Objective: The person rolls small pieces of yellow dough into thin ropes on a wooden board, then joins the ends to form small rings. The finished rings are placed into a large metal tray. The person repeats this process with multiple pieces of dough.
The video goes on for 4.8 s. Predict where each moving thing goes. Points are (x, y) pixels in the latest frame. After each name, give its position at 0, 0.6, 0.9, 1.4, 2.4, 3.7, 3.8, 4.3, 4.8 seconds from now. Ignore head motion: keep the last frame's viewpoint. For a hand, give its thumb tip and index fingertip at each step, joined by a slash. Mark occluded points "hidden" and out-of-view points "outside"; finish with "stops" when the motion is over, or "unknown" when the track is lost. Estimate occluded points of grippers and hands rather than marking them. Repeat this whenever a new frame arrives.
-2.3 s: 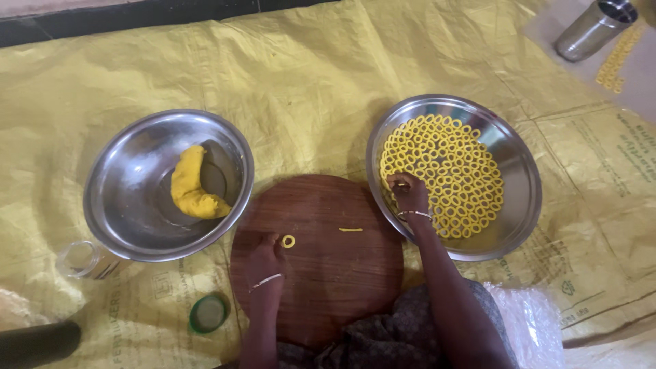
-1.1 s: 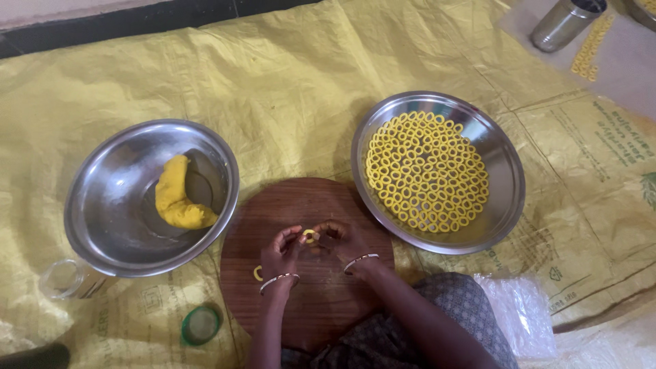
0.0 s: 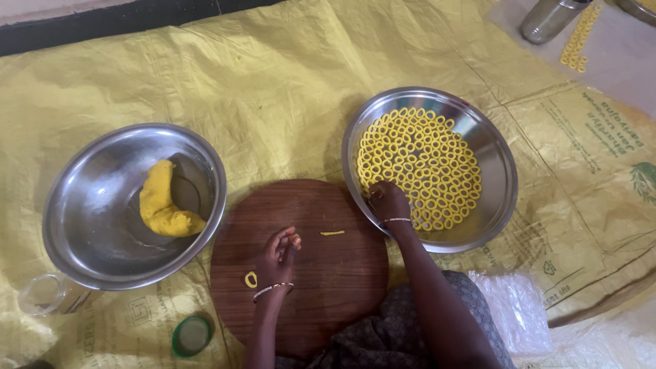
small yellow dough ring: (251, 280) (251, 280) (254, 280) (260, 281) (312, 249) hidden hidden hidden hidden
left hand: (297, 240)/(292, 228) (294, 239)/(290, 230) (281, 243)/(279, 234) (256, 275)/(251, 275) (306, 250)/(304, 246) (311, 248)/(312, 241) (312, 247)/(312, 241) (310, 248)/(311, 242) (309, 255)/(305, 250)
right hand: (374, 193)/(372, 190) (374, 191)/(372, 191) (377, 192)/(374, 193) (373, 210)/(370, 206) (319, 248)/(312, 246) (382, 204)/(380, 198) (383, 204)/(379, 198) (397, 202)/(391, 198) (349, 239)/(345, 230)

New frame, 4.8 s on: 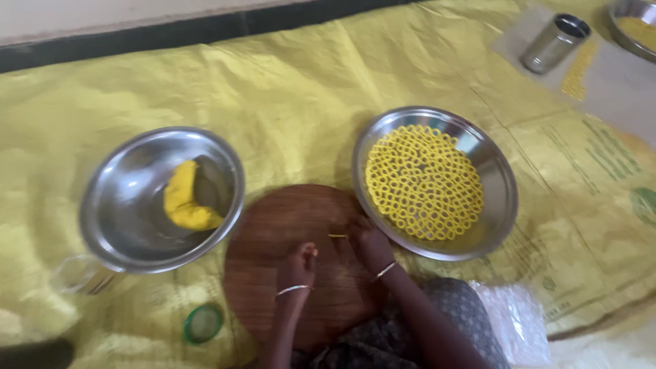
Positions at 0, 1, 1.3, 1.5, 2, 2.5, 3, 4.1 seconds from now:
thin yellow dough strip: (337, 236) (320, 242) (291, 234) (232, 212) hidden hidden hidden hidden
steel dough bowl: (163, 200) (156, 218) (152, 222) (158, 222) (152, 217) stops
large curved yellow dough lump: (182, 202) (180, 214) (178, 218) (182, 218) (187, 207) (187, 207) (187, 207) (178, 208)
palm-sized yellow dough piece: hidden hidden hidden hidden hidden hidden (261, 211) (328, 257)
left hand: (314, 250)/(312, 245) (229, 252)/(215, 249) (186, 253)/(182, 250) (191, 252)/(185, 243) (223, 243)/(202, 213) (211, 248)/(199, 213) (215, 245)/(201, 210) (301, 257)/(303, 251)
right hand: (353, 237)/(349, 229) (323, 247)/(319, 241) (294, 231)/(289, 218) (234, 212)/(227, 207) (223, 230)/(217, 210) (217, 228)/(209, 212) (256, 199)/(262, 198) (345, 235)/(330, 241)

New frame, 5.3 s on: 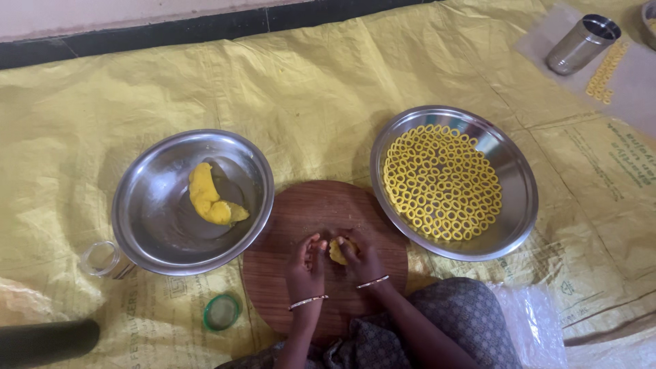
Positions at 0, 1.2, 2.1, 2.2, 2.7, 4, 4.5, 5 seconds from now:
palm-sized yellow dough piece: (340, 251) (332, 249) (319, 238) (321, 227) (322, 258) (322, 257) (331, 266) (325, 226)
left hand: (325, 246)/(319, 236) (293, 239)/(296, 232) (292, 236)/(296, 228) (289, 237)/(295, 228) (288, 240)/(295, 232) (289, 241)/(295, 233) (291, 239)/(299, 234) (288, 238)/(295, 229)
right hand: (341, 241)/(338, 233) (324, 260)/(330, 237) (304, 217)/(304, 193) (303, 205)/(307, 185) (317, 267)/(317, 234) (315, 265)/(311, 235) (324, 289)/(317, 256) (298, 203)/(302, 178)

